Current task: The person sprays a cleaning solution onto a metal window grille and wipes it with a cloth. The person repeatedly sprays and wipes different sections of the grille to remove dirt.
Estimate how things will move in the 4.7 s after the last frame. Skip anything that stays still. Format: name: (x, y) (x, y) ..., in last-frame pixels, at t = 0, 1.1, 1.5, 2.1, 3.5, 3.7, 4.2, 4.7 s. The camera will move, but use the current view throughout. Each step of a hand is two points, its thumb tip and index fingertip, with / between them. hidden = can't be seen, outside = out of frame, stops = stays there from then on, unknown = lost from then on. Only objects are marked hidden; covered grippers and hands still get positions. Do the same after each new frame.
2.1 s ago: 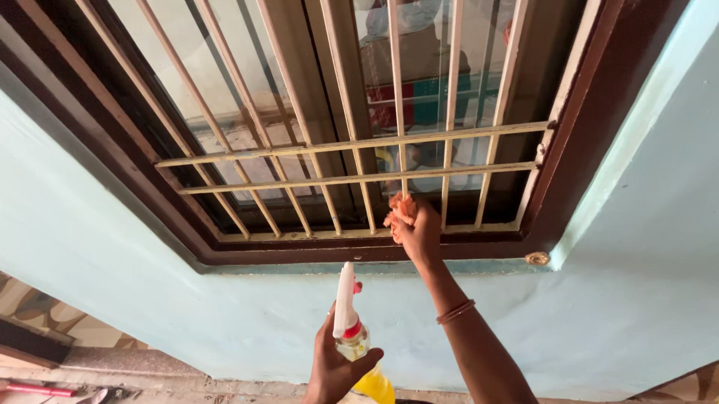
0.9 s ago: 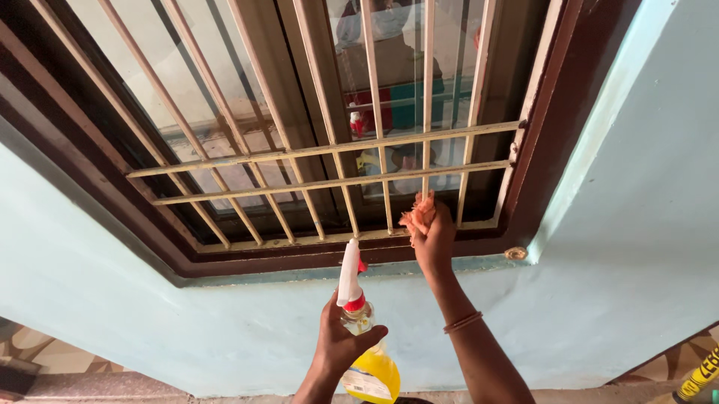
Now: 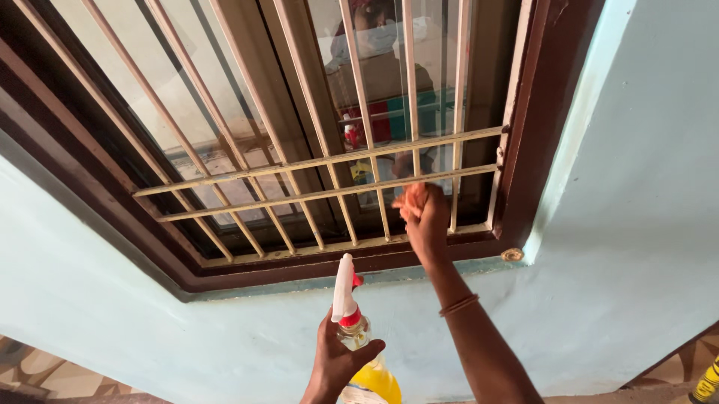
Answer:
orange cloth: (412, 201) (456, 212) (455, 221) (458, 223) (488, 218) (473, 223) (434, 254) (440, 231)
left hand: (382, 343)/(360, 307) (382, 341)/(359, 299) (391, 345)/(365, 296) (388, 343)/(362, 296) (388, 343)/(362, 288) (388, 342)/(359, 290) stops
right hand: (407, 200)/(408, 186) (451, 207)/(454, 203) (453, 224)/(453, 209) (454, 223)/(457, 207) (494, 230)/(487, 203) (472, 236)/(476, 209) (438, 261)/(428, 249) (451, 235)/(441, 224)

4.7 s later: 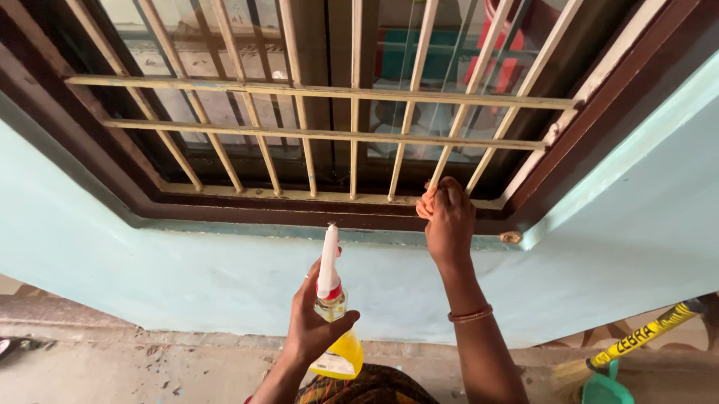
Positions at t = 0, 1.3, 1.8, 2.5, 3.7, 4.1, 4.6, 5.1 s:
spray bottle with yellow liquid: (331, 305) (337, 308) (335, 304) (336, 306) (329, 306) (318, 309) (323, 310) (309, 304)
orange cloth: (430, 202) (393, 196) (414, 178) (380, 207) (338, 227) (362, 159) (362, 180) (349, 178)
left hand: (356, 317)/(334, 256) (362, 320)/(337, 252) (359, 314)/(328, 251) (362, 315)/(330, 251) (354, 315)/(319, 252) (344, 317)/(307, 257) (347, 318)/(311, 258) (334, 311)/(300, 250)
right hand: (440, 208)/(434, 196) (395, 190)/(399, 183) (397, 176)/(408, 177) (381, 208)/(386, 192) (342, 229)/(342, 207) (361, 157)/(368, 134) (356, 187)/(367, 164) (345, 186)/(348, 164)

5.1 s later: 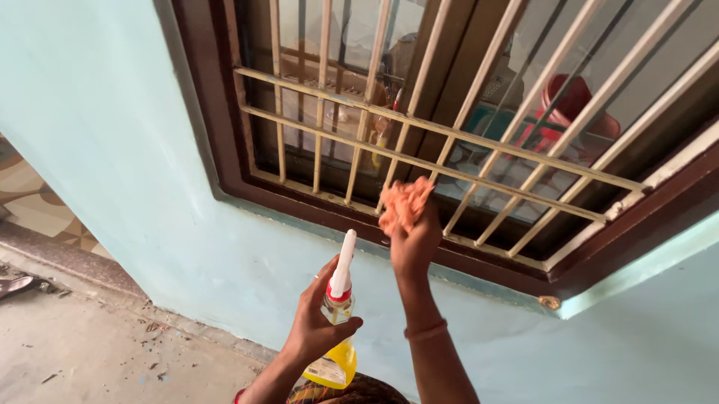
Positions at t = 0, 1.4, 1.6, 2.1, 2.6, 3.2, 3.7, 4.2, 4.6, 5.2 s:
spray bottle with yellow liquid: (337, 309) (316, 264) (310, 263) (298, 262) (285, 260) (289, 266) (287, 264) (276, 263) (272, 265) (261, 263)
orange cloth: (404, 205) (384, 176) (392, 184) (384, 208) (398, 223) (381, 194) (366, 193) (319, 224) (339, 190) (311, 216)
left hand: (359, 323)/(342, 257) (332, 282)/(330, 218) (326, 282)/(326, 219) (312, 281)/(317, 216) (300, 278)/(301, 213) (304, 284)/(305, 220) (305, 282)/(301, 217) (294, 278)/(288, 215) (290, 281)/(282, 217) (280, 278)/(273, 216)
right hand: (399, 211)/(408, 193) (381, 175)/(392, 160) (386, 186)/(390, 173) (375, 210)/(393, 202) (404, 230)/(409, 212) (379, 199)/(387, 186) (362, 192)/(373, 176) (319, 222)/(322, 215) (338, 198)/(345, 182) (308, 217)/(312, 196)

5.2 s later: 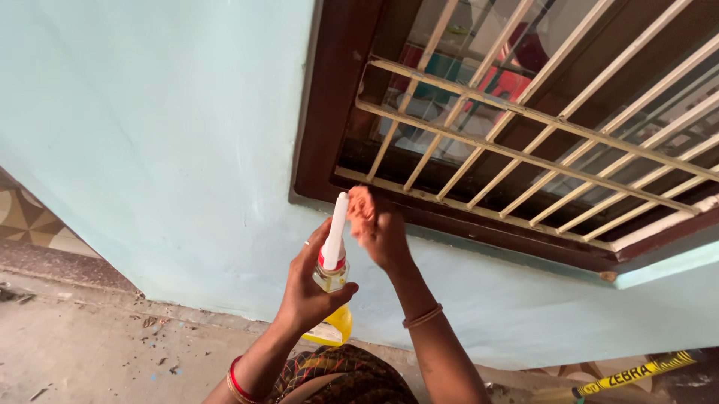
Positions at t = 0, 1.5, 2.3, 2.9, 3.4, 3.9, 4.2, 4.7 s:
spray bottle with yellow liquid: (330, 275) (323, 271) (327, 265) (337, 269) (341, 273) (346, 276) (352, 280) (355, 275)
orange cloth: (361, 211) (393, 134) (364, 208) (409, 182) (401, 216) (462, 175) (433, 192) (509, 188)
left hand: (354, 288)/(333, 219) (348, 283)/(324, 214) (351, 278)/(326, 210) (360, 285)/(339, 216) (364, 287)/(345, 218) (367, 293)/(354, 225) (374, 298)/(363, 228) (377, 293)/(364, 225)
right hand: (358, 213)/(358, 188) (387, 137)/(395, 118) (362, 205)/(356, 196) (404, 175)/(414, 161) (394, 211)/(400, 196) (452, 178)/(462, 166) (428, 192)/(438, 179) (497, 177)/(506, 178)

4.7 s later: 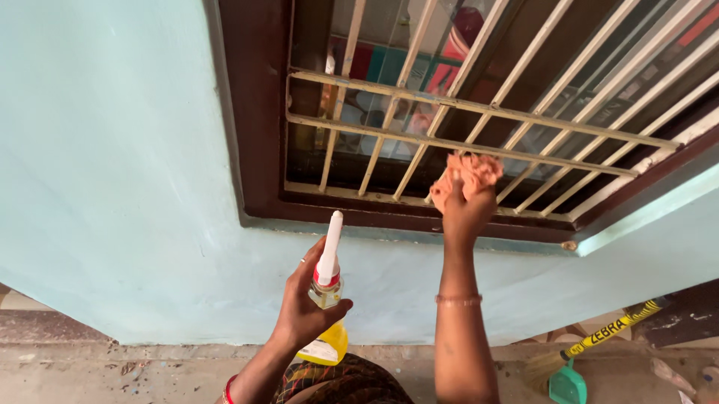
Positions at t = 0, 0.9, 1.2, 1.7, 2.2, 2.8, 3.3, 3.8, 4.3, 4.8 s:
spray bottle with yellow liquid: (326, 290) (331, 292) (330, 291) (338, 294) (342, 295) (358, 292) (383, 296) (408, 297) (416, 307) (430, 314)
orange cloth: (466, 178) (433, 207) (489, 205) (464, 197) (446, 226) (505, 188) (472, 205) (526, 211) (480, 200) (479, 213)
left hand: (350, 304)/(327, 239) (354, 308)/(335, 239) (353, 308)/(336, 240) (360, 310)/(343, 242) (364, 312)/(348, 243) (380, 308)/(362, 243) (405, 312)/(385, 245) (429, 313)/(407, 247) (437, 318)/(412, 254) (451, 327)/(428, 261)
right hand: (454, 170)/(462, 169) (427, 206)/(432, 195) (481, 201)/(488, 196) (459, 194)/(468, 189) (448, 227)/(452, 212) (495, 187)/(499, 174) (460, 205)/(476, 198) (517, 210)/(521, 204) (473, 199)/(480, 185) (475, 213)/(474, 214)

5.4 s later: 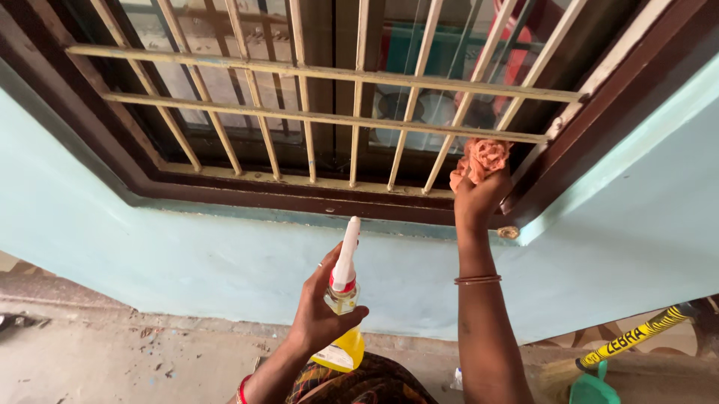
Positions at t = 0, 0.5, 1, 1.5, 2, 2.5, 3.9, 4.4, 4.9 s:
spray bottle with yellow liquid: (342, 296) (349, 294) (352, 294) (356, 294) (347, 295) (346, 296) (334, 288) (338, 296) (328, 293)
orange cloth: (480, 160) (470, 180) (452, 216) (464, 203) (341, 223) (441, 169) (421, 152) (410, 178) (389, 159)
left hand: (365, 312)/(346, 244) (374, 311)/(353, 242) (376, 311)/(355, 241) (379, 309)/(360, 241) (373, 311)/(351, 241) (370, 311)/(350, 244) (357, 302)/(329, 237) (363, 310)/(337, 239) (353, 305)/(328, 237)
right hand: (470, 167)/(477, 147) (455, 187)/(474, 169) (446, 217)/(443, 209) (460, 213)/(478, 187) (345, 223)/(340, 204) (434, 176)/(438, 156) (406, 161)/(417, 146) (408, 188)/(419, 171) (379, 160)/(384, 143)

